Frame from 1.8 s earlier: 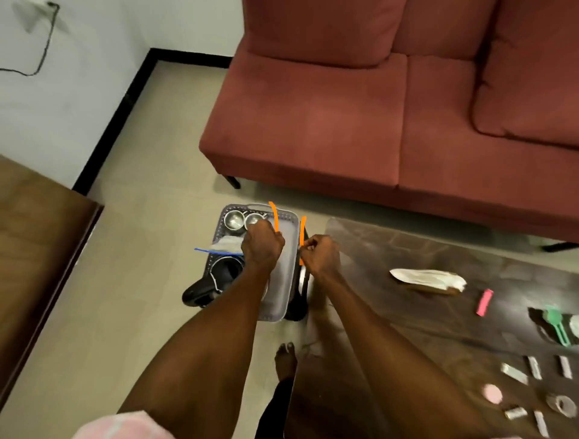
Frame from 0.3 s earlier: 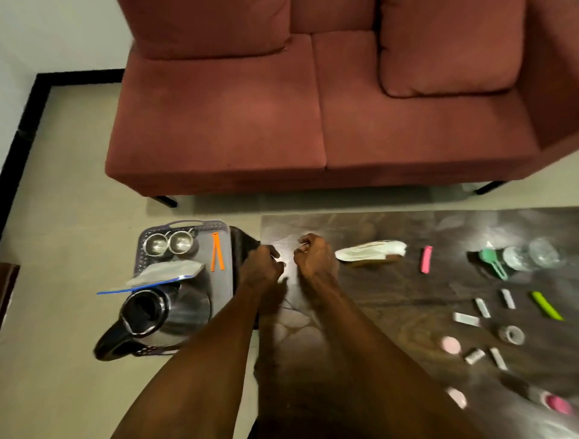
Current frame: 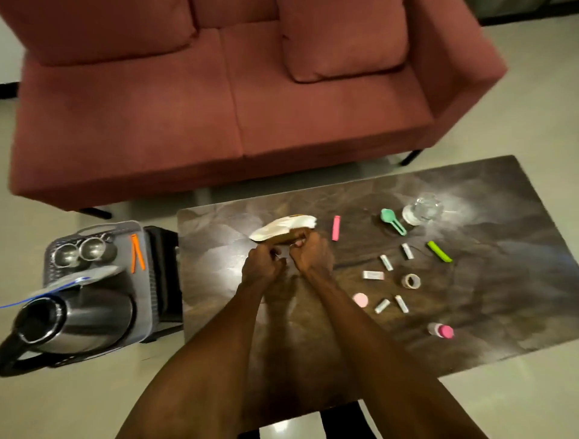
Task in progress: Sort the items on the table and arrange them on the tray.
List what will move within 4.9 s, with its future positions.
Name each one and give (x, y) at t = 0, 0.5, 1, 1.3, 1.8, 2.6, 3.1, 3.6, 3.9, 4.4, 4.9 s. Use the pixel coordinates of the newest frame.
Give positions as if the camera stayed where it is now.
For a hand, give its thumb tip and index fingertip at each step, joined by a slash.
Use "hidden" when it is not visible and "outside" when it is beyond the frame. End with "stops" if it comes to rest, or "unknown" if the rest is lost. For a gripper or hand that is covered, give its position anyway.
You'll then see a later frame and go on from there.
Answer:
mint green measuring scoop: (393, 221) (393, 221) (393, 221) (393, 221) (393, 221) (387, 229) (271, 213) (78, 248) (87, 246) (102, 249) (100, 263)
lime green bag clip: (439, 252) (439, 252) (439, 252) (439, 252) (435, 245) (417, 228) (304, 218) (121, 241) (110, 247) (118, 254) (111, 243)
left hand: (286, 260)/(280, 254) (374, 275)/(365, 271) (367, 281)/(366, 277) (378, 275)/(372, 266) (377, 261)/(366, 250) (378, 224)/(375, 226) (261, 206)/(258, 209) (73, 238)/(61, 240) (86, 237)/(76, 234) (102, 241)/(98, 236) (110, 241)/(104, 240)
right hand: (296, 245)/(299, 236) (412, 270)/(411, 268) (432, 275)/(427, 272) (446, 259)/(447, 260) (434, 246)/(439, 243) (413, 230)/(415, 229) (299, 216)/(304, 209) (119, 237)/(126, 230) (110, 242)/(116, 231) (121, 240)/(124, 233) (141, 232)/(142, 231)

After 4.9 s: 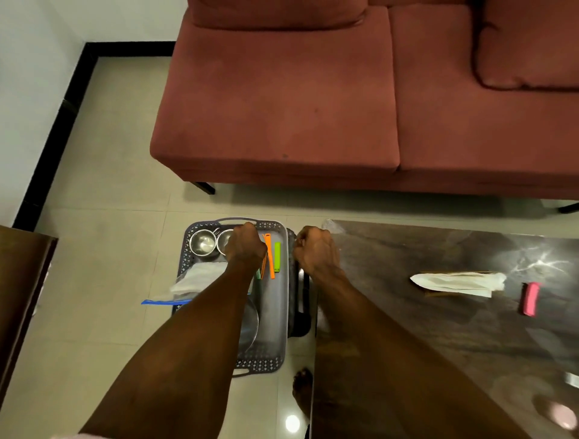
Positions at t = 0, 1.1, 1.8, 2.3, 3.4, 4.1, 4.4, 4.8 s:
mint green measuring scoop: (258, 273) (256, 257) stops
pink bag clip: (531, 299) (531, 299) (530, 295) (540, 271) hidden hidden (266, 267) (266, 267)
left hand: (260, 243)/(252, 239) (562, 311)/(541, 311) (542, 305)/(524, 295) (555, 282)/(535, 277) (270, 254)/(263, 250) (283, 255)/(269, 245) (360, 281)/(348, 268) (495, 386)/(480, 369)
right hand: (299, 244)/(299, 242) outside outside (576, 299)/(568, 299) (305, 267)/(299, 265) (315, 260)/(309, 257) (384, 286)/(379, 278) (534, 397)/(530, 389)

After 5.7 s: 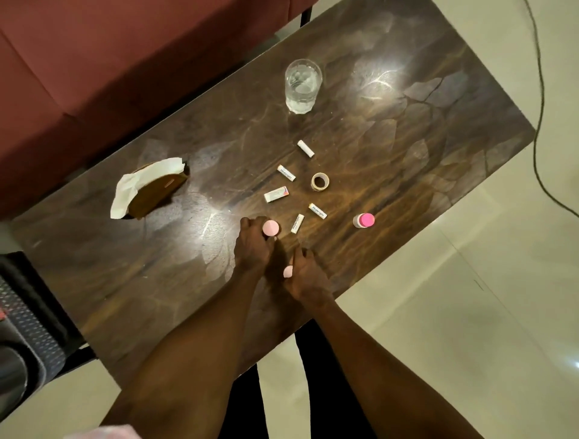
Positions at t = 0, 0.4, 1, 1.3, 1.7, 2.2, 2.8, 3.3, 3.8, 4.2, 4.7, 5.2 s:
small jar with pale pink lid: (271, 228) (217, 245) (6, 386) (6, 386) (23, 368) (33, 366) (45, 364) stops
small jar with pale pink lid: (289, 272) (255, 254) (4, 349) outside (22, 352) (32, 348) stops
small bottle with bright pink cap: (365, 220) (365, 220) (365, 220) (365, 220) (365, 220) (365, 220) (365, 220) (365, 220) (364, 219) (363, 218) (357, 206) (186, 207)
small tape roll: (319, 182) (319, 182) (319, 182) (319, 182) (319, 182) (319, 182) (319, 182) (319, 182) (319, 182) (319, 182) (307, 184) (111, 227)
left hand: (276, 239)/(268, 221) (224, 247)/(211, 249) outside outside/(1, 405) (10, 377)/(8, 385) (29, 364)/(23, 372) (42, 337)/(27, 335) (208, 242)/(198, 233) (309, 226)/(294, 218) (325, 202)/(309, 193) (317, 186)/(305, 177) (119, 225)/(98, 220)
right hand: (281, 277)/(297, 246) (246, 264)/(257, 238) outside outside (12, 365)/outside (13, 355)/outside (54, 313)/(28, 298) (215, 240)/(215, 210) (347, 220)/(358, 202) (358, 222)/(370, 204) (349, 209)/(362, 195) (179, 222)/(186, 201)

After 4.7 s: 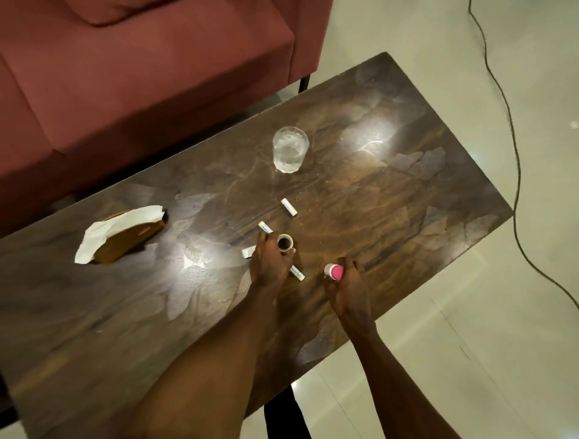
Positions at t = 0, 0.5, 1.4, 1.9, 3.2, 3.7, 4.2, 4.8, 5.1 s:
small bottle with bright pink cap: (334, 272) (152, 263) outside outside outside outside outside outside outside
small tape roll: (285, 243) (69, 279) outside hidden outside stops
left hand: (295, 248)/(284, 236) (72, 281)/(51, 273) outside outside outside outside outside outside outside
right hand: (325, 276)/(340, 262) (141, 280)/(153, 258) outside outside outside outside outside outside outside

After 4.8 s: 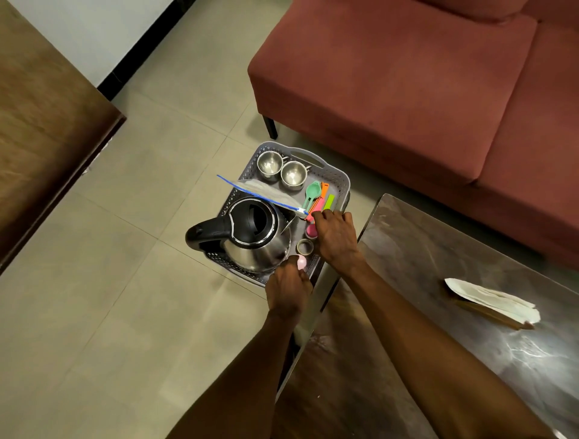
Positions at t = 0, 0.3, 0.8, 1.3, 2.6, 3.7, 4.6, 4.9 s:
white battery: hidden hidden outside outside outside (321, 228) (304, 222) (302, 221)
white battery: hidden hidden outside hidden outside (353, 210) (320, 202) (315, 209)
left hand: (302, 272)/(299, 259) (334, 271)/(324, 261) (476, 376)/(468, 346) outside outside (321, 234)/(322, 229) (303, 221)/(298, 220) (302, 220)/(295, 219)
right hand: (315, 236)/(316, 216) (347, 243)/(354, 227) (495, 388)/(510, 355) outside outside (348, 218)/(344, 207) (325, 208)/(313, 203) (316, 214)/(311, 211)

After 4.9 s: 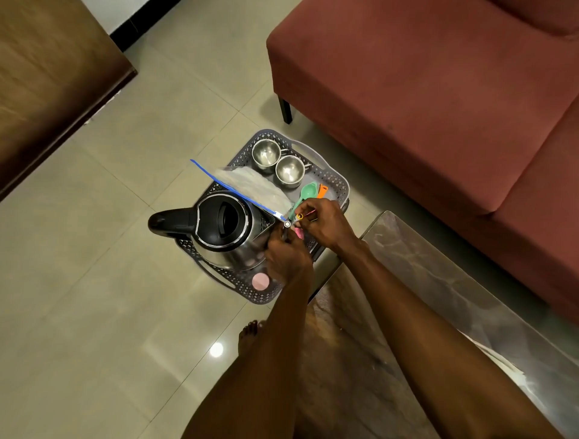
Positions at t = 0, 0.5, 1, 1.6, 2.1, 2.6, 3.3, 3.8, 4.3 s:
white battery: (287, 225) (286, 227) (286, 227) (284, 228) (288, 226) (282, 244) (283, 239) stops
white battery: (299, 217) (295, 216) (299, 205) (292, 218) (294, 214) (308, 206) (292, 221) (290, 226) (287, 225)
left hand: (286, 225)/(280, 221) (290, 227)/(281, 224) (289, 226)/(281, 222) (287, 226)/(280, 224) (290, 227)/(282, 222) (285, 235)/(286, 236) (284, 235)/(278, 241) unknown
right hand: (305, 220)/(300, 216) (302, 222)/(294, 213) (303, 204)/(297, 199) (300, 221)/(292, 214) (302, 219)/(294, 214) (313, 208)/(310, 200) (301, 228)/(293, 219) (297, 231)/(291, 226) (291, 231)/(290, 226)

